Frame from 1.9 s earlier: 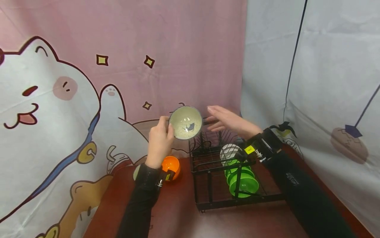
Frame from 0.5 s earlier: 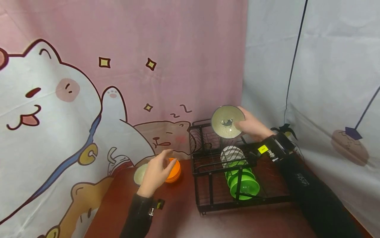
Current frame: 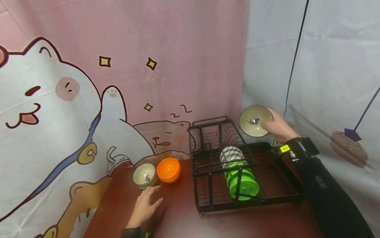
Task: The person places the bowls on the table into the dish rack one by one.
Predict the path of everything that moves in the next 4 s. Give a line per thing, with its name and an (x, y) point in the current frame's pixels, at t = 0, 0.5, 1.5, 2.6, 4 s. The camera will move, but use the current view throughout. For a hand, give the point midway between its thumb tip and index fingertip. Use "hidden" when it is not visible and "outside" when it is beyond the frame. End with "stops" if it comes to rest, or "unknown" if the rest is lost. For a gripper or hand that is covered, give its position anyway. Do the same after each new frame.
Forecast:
beige ceramic bowl: (256, 121) (262, 137) (254, 146) (249, 148) (254, 152)
left hand: (159, 195) (162, 207) stops
right hand: (261, 116) (269, 132) (258, 144) (256, 147) (258, 148)

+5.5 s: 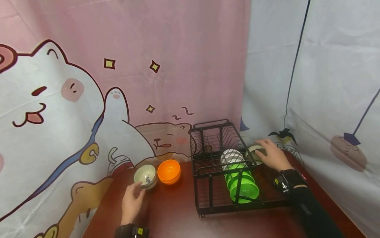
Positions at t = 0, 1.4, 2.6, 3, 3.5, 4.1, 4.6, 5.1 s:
beige ceramic bowl: (145, 175) (136, 165) (185, 135) (198, 140) (200, 139) (224, 132) (255, 129) (266, 137)
left hand: (141, 190) (120, 170) (167, 134) (180, 138) (183, 137) (177, 166) (163, 203) (163, 209)
right hand: (257, 149) (268, 140) (206, 119) (202, 135) (204, 133) (227, 125) (259, 123) (272, 131)

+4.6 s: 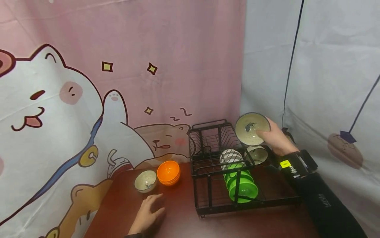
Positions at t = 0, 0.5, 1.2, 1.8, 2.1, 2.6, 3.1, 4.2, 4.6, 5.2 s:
beige ceramic bowl: (252, 129) (264, 136) (258, 151) (256, 155) (256, 157) (258, 159) stops
beige ceramic bowl: (145, 181) (145, 181) (145, 181) (145, 181) (145, 181) (145, 181) (145, 181) (145, 181) (146, 181) (136, 163)
left hand: (163, 204) (162, 210) (163, 211) (163, 210) (163, 210) (163, 210) (163, 210) (133, 189) (135, 191) (120, 173)
right hand: (256, 123) (270, 131) (263, 148) (258, 157) (260, 156) (261, 155) (262, 155) (264, 137) (264, 140) (268, 126)

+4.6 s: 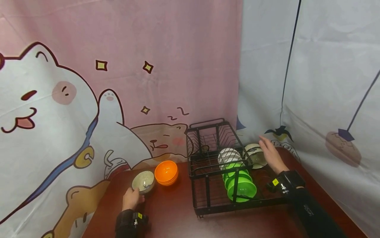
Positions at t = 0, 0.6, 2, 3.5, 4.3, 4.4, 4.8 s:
beige ceramic bowl: (143, 182) (132, 165) (200, 144) (255, 131) (260, 137) (261, 140) (261, 156)
left hand: (132, 192) (117, 174) (185, 145) (157, 196) (155, 206) stops
right hand: (262, 139) (266, 124) (203, 136) (259, 127) (266, 132) (267, 134) (267, 148)

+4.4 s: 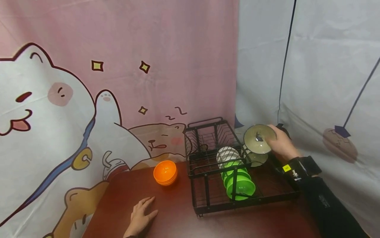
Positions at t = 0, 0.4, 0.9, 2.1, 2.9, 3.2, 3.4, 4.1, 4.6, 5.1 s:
beige ceramic bowl: (260, 139) (259, 155) (257, 156) (257, 161) (257, 162) stops
left hand: (154, 207) (154, 207) (154, 207) (155, 207) (154, 207) (154, 207) (154, 207) (148, 187) (151, 174) (150, 176)
right hand: (265, 133) (266, 147) (260, 152) (259, 161) (260, 159) (259, 159) (259, 160) (257, 155) (267, 131) (266, 136)

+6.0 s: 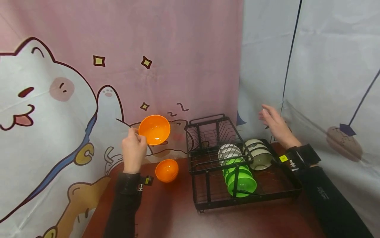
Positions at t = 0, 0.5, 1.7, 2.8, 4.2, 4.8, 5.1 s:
orange plastic bowl: (154, 130) (192, 131) (246, 122) (269, 146) (262, 166) stops
left hand: (139, 132) (174, 132) (157, 167) (152, 201) stops
right hand: (264, 107) (215, 113) (250, 115) (276, 140) (264, 163) stops

